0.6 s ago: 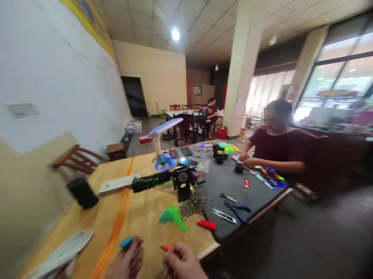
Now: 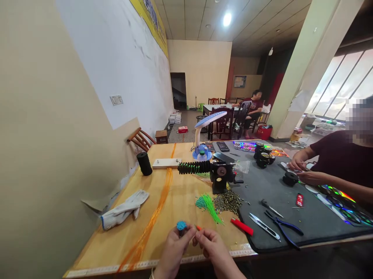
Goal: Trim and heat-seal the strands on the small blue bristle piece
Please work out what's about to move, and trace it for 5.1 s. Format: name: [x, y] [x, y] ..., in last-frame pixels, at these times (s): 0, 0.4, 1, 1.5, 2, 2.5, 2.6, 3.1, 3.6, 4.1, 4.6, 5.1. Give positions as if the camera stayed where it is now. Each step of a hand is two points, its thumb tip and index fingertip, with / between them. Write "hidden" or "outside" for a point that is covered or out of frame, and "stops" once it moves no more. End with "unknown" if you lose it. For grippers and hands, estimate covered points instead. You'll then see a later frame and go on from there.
small blue bristle piece: [181, 226] [172, 215] [174, 216] [185, 226] [198, 205] [200, 205] [200, 205] [184, 216] [184, 222] stops
left hand: [196, 227]/[194, 232] [186, 213]/[181, 219] [187, 215]/[182, 221] [196, 225]/[193, 228] [199, 210]/[200, 210] [197, 209]/[201, 210] [197, 209]/[201, 210] [196, 219]/[193, 219] [197, 229]/[195, 223] [198, 230]/[196, 223] [198, 230]/[197, 223] [200, 234]/[198, 225]
right hand: [197, 231]/[196, 243] [189, 231]/[188, 243] [188, 235]/[188, 244] [197, 233]/[199, 241] [194, 243]/[198, 249] [194, 244]/[197, 249] [194, 243]/[197, 249] [204, 234]/[203, 241] stops

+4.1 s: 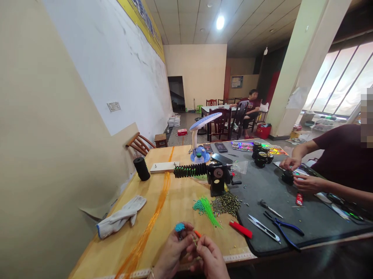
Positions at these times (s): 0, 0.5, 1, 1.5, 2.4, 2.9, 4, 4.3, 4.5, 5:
small blue bristle piece: [180, 228] [180, 228] [181, 230] [182, 232] [183, 229] [187, 242] [185, 237] [185, 238] [184, 238] [179, 230]
left hand: [193, 236]/[192, 228] [193, 235]/[193, 228] [195, 240]/[194, 230] [198, 241]/[195, 241] [196, 236]/[194, 238] [199, 245]/[202, 252] [196, 241]/[196, 243] [197, 242]/[197, 245] [198, 243]/[198, 243] [193, 233]/[189, 237]
right hand: [197, 242]/[197, 249] [196, 243]/[197, 250] [197, 241]/[197, 249] [201, 238]/[198, 248] [198, 237]/[197, 242] [203, 231]/[204, 239] [199, 241]/[201, 250] [198, 241]/[200, 251] [198, 242]/[198, 251] [200, 239]/[203, 246]

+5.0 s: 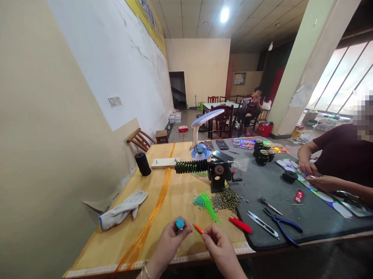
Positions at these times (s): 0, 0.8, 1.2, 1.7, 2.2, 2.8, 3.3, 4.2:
small blue bristle piece: [180, 224] [195, 240] [187, 229] [187, 233] [186, 236] [198, 254] [187, 237] [180, 232]
left hand: [193, 227]/[190, 230] [200, 240]/[204, 235] [200, 235]/[197, 228] [199, 238]/[198, 240] [196, 234]/[195, 239] [194, 250]/[202, 249] [197, 234]/[195, 240] [192, 230]/[190, 236]
right hand: [201, 233]/[204, 240] [201, 232]/[204, 240] [201, 234]/[199, 225] [202, 237]/[202, 244] [201, 237]/[203, 245] [200, 233]/[200, 246] [204, 231]/[200, 241] [205, 235]/[204, 239]

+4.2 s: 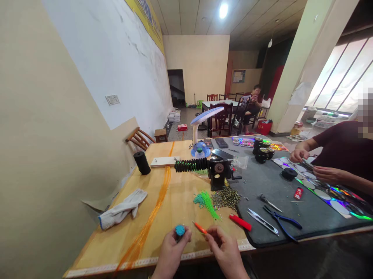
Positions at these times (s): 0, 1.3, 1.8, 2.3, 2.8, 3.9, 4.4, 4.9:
small blue bristle piece: [180, 231] [187, 239] [196, 252] [187, 237] [187, 238] [193, 248] [184, 241] [175, 236]
left hand: [192, 229]/[190, 235] [198, 237]/[198, 239] [190, 251]/[201, 248] [197, 236]/[195, 242] [196, 237]/[195, 243] [198, 247]/[199, 251] [195, 241]/[194, 245] [183, 235]/[184, 238]
right hand: [206, 234]/[205, 237] [197, 239]/[199, 245] [196, 236]/[201, 242] [203, 234]/[202, 237] [202, 235]/[201, 238] [199, 240]/[202, 245] [198, 240]/[200, 246] [205, 225]/[204, 228]

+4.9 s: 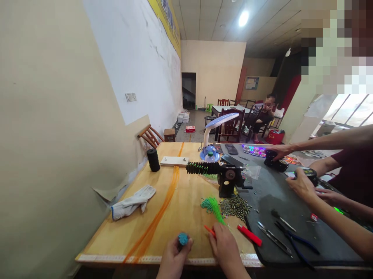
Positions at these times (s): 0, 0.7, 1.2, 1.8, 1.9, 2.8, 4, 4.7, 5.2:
small blue bristle piece: [183, 239] [182, 238] [185, 241] [189, 246] [188, 244] [192, 249] [191, 243] [202, 256] [191, 242]
orange needle tool: [210, 231] [204, 241] [204, 243] [205, 247] [204, 251] [204, 246] [205, 247] [211, 253] [207, 250]
left hand: [192, 238]/[192, 242] [193, 237]/[192, 240] [197, 239]/[195, 244] [199, 242]/[198, 249] [197, 240]/[196, 248] [201, 245]/[200, 250] [201, 243]/[199, 250] [194, 255]/[201, 254] [200, 242]/[198, 250]
right hand: [212, 232]/[211, 235] [204, 243]/[205, 254] [204, 246]/[200, 239] [206, 251]/[200, 247] [206, 254]/[199, 251] [204, 246]/[199, 240] [205, 247]/[201, 244] [211, 256]/[203, 253] [206, 253]/[206, 260]

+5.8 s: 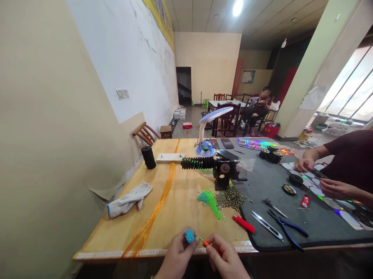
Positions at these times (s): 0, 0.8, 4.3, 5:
small blue bristle piece: [190, 236] [205, 263] [196, 241] [204, 244]
orange needle tool: [206, 244] [222, 268] [205, 233] [205, 232]
blue-handled pliers: [285, 226] [285, 226] [218, 242] [221, 241]
left hand: [199, 236]/[197, 243] [217, 264]/[217, 266] [208, 240]/[205, 247] [215, 245]/[214, 251]
right hand: [206, 243]/[206, 250] [221, 271]/[219, 276] [215, 255]/[213, 252] [221, 249]/[219, 249]

